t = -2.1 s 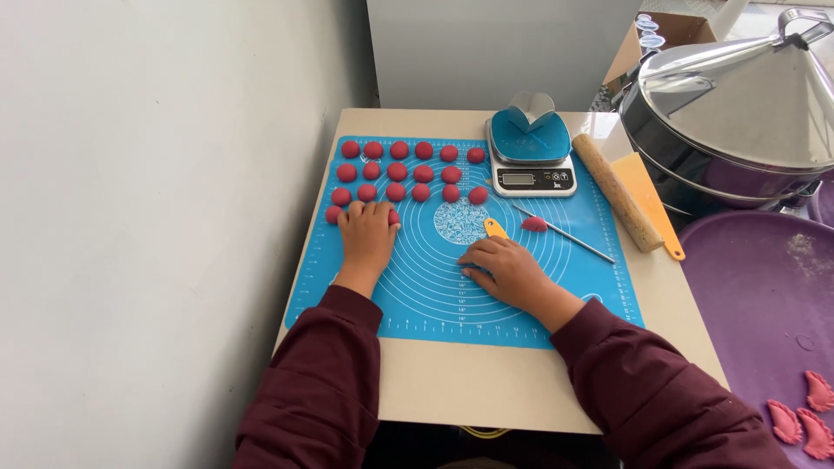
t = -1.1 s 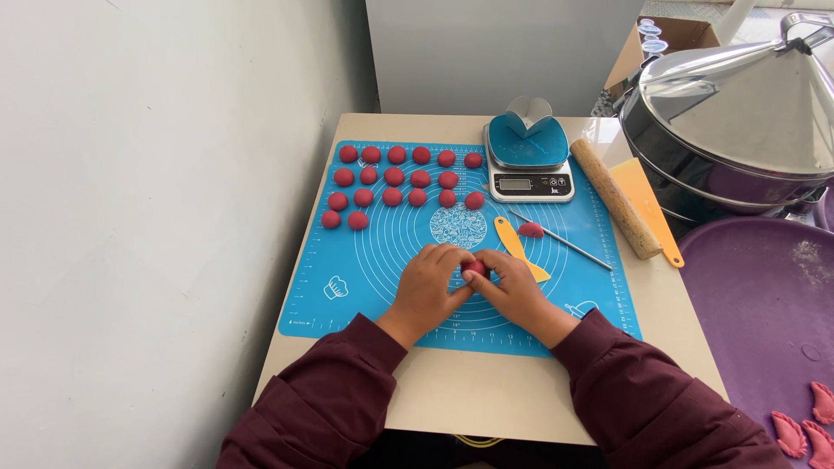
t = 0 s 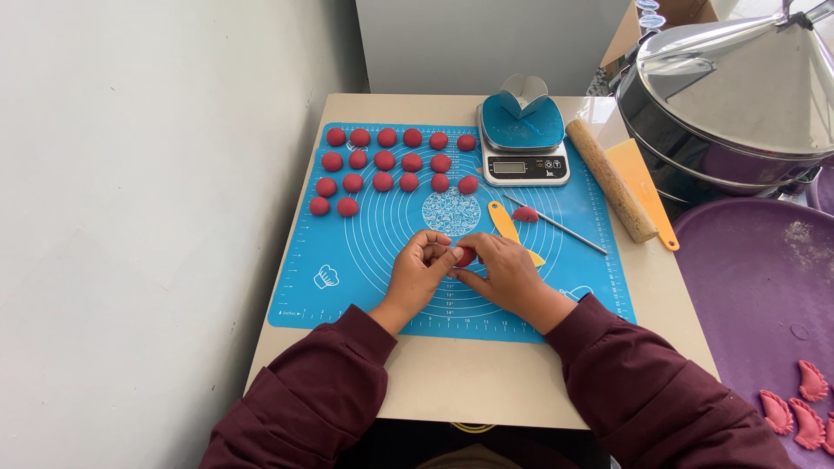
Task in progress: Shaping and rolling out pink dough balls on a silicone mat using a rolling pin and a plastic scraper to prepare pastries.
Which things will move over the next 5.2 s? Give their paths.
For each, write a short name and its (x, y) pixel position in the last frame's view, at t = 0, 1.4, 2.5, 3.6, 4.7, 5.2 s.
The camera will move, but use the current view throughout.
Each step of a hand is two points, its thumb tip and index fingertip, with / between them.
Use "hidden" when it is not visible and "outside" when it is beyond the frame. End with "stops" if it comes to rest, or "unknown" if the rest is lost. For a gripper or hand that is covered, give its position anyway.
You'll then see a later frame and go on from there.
wooden rolling pin: (610, 181) (610, 179) (492, 219) (463, 228) (459, 281) (462, 288)
left hand: (459, 248)/(453, 244) (454, 260)/(451, 242) (471, 280)/(463, 255) (437, 234)/(423, 217) (432, 255)/(427, 238) (431, 262)/(425, 230)
right hand: (457, 269)/(458, 245) (594, 197)/(616, 173) (498, 234)/(487, 223) (495, 255)/(489, 220) (475, 270)/(477, 262) (474, 268)/(473, 256)

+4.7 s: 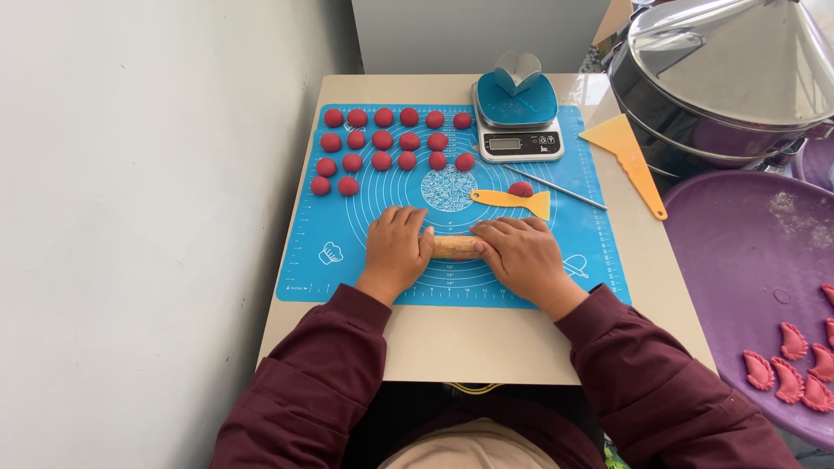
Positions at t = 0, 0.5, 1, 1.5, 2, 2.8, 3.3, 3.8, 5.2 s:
pink dough ball: hidden (459, 239) (462, 257) (461, 257) (457, 238) (459, 249) (462, 254) (462, 248) (474, 258)
wooden rolling pin: (459, 248) (460, 252) (464, 240) (462, 240) (459, 257) (460, 224) (465, 249) (478, 250) (477, 233)
left hand: (431, 229)/(426, 214) (430, 236)/(423, 206) (435, 221)/(417, 179) (444, 209)/(413, 171) (446, 247)/(420, 209) (444, 188)/(411, 149) (458, 233)/(438, 205) (466, 264)/(467, 233) (472, 246)/(469, 228)
right hand: (473, 241)/(474, 235) (472, 239)/(470, 229) (474, 213)/(471, 193) (475, 211)/(479, 185) (474, 246)/(478, 217) (463, 186)/(475, 155) (465, 245)/(468, 212) (483, 264)/(482, 241) (506, 227)/(502, 212)

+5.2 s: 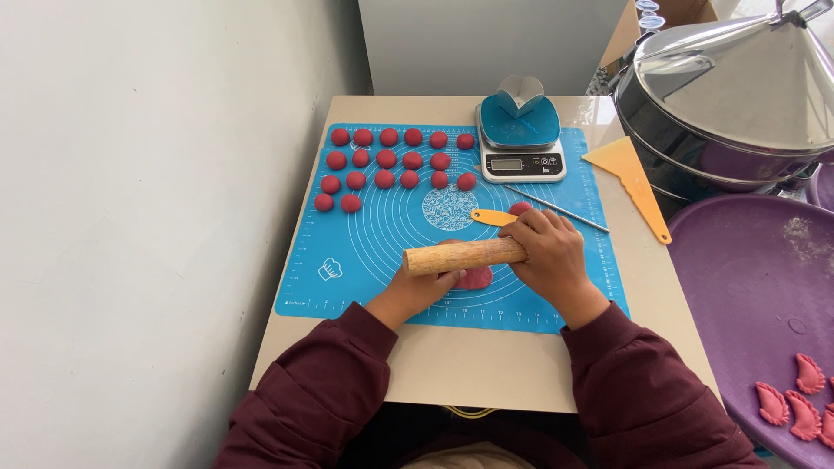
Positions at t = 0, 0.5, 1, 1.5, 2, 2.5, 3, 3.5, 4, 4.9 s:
wooden rolling pin: (476, 253) (477, 239) (479, 263) (470, 267) (469, 262) (467, 275) (468, 267) (467, 263) (468, 280) (468, 275)
left hand: (469, 265)/(467, 247) (404, 236)/(412, 218) (444, 241)/(442, 223) (440, 241)/(435, 242) (433, 230)/(422, 202) (434, 249)/(426, 218) (441, 240)/(420, 204) (440, 230)/(415, 191) (440, 258)/(426, 227) (441, 250)/(424, 218)
right hand: (505, 247)/(500, 232) (497, 259)/(502, 235) (478, 285)/(483, 257) (479, 253)/(486, 247) (482, 231)/(485, 204) (487, 254)/(486, 229) (482, 239)/(487, 211) (481, 231)/(491, 202) (485, 261)/(487, 233) (479, 251)/(483, 228)

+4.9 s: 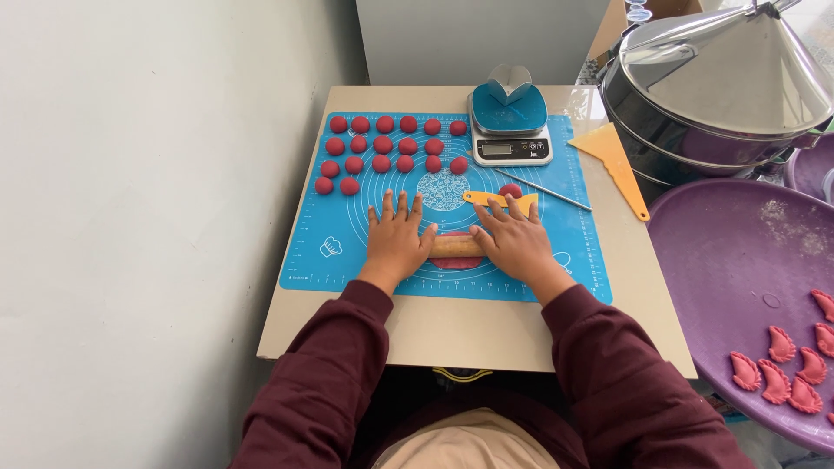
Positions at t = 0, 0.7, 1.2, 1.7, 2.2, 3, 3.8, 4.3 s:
pink dough ball: (456, 259) (455, 257) (454, 248) (454, 248) (457, 248) (458, 248) (462, 230) (481, 215)
wooden rolling pin: (459, 246) (456, 239) (456, 228) (555, 156) (597, 168) (589, 175) stops
left hand: (434, 225)/(418, 197) (434, 217)/(426, 195) (376, 182)/(408, 185) (436, 229)/(433, 210) (449, 237)/(449, 230) (456, 233)/(457, 236) (453, 229)/(460, 221) (444, 214)/(449, 215)
right hand: (470, 226)/(474, 206) (469, 224)/(470, 206) (475, 242)/(479, 223) (558, 179)/(576, 163) (593, 184)/(611, 171) (525, 185)/(531, 164) (471, 226)/(460, 207) (482, 201)/(485, 219)

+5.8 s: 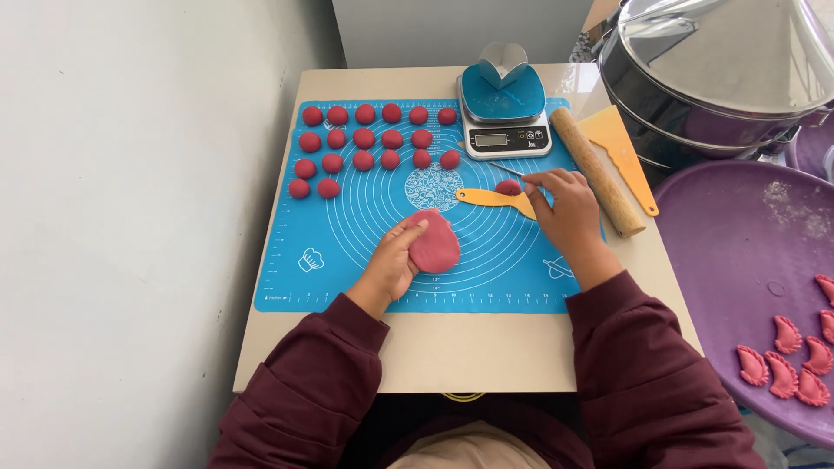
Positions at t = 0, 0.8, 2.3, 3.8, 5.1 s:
small yellow plastic scraper: (502, 199) (507, 203) (517, 189) (520, 174) (521, 179)
small pink dough lump: (508, 188) (508, 188) (502, 204) stops
left hand: (426, 221)/(434, 211) (402, 201)/(434, 199) (425, 217)/(434, 211) stops
right hand: (527, 185)/(526, 180) (512, 209)/(507, 186) (512, 192)/(517, 194) (501, 176)/(504, 186) (499, 180)/(500, 183)

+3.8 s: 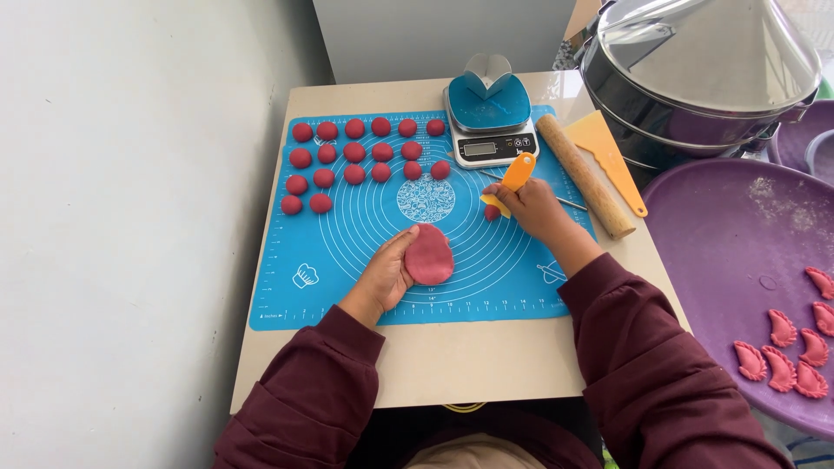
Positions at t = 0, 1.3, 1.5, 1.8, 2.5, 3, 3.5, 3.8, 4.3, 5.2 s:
pink dough ball: (427, 255) (430, 257) (429, 257) (428, 255) (428, 257) (426, 254) (425, 253) (425, 253) (425, 254) (401, 237)
small yellow plastic scraper: (509, 184) (511, 189) (522, 166) (512, 178) stops
small pink dough lump: (493, 212) (491, 214) (491, 214) (491, 214) (491, 209) (482, 225) (478, 237) (474, 236) (470, 232) hidden
left hand: (419, 226)/(433, 225) (422, 227)/(437, 229) (422, 229)/(436, 228) (424, 232)/(432, 228) (424, 231)/(432, 228) (421, 229)/(431, 224) (420, 227)/(428, 222) (419, 228)/(428, 222) (419, 227)/(427, 224) (383, 214)/(396, 213)
right hand: (491, 186)/(495, 196) (489, 190)/(491, 192) (509, 181)/(528, 159) (513, 185)/(517, 168) (484, 207)/(478, 197) (480, 225)/(470, 218) (477, 239)/(471, 235) (471, 236)/(470, 231) (469, 235)/(470, 224) (420, 208)/(434, 163)

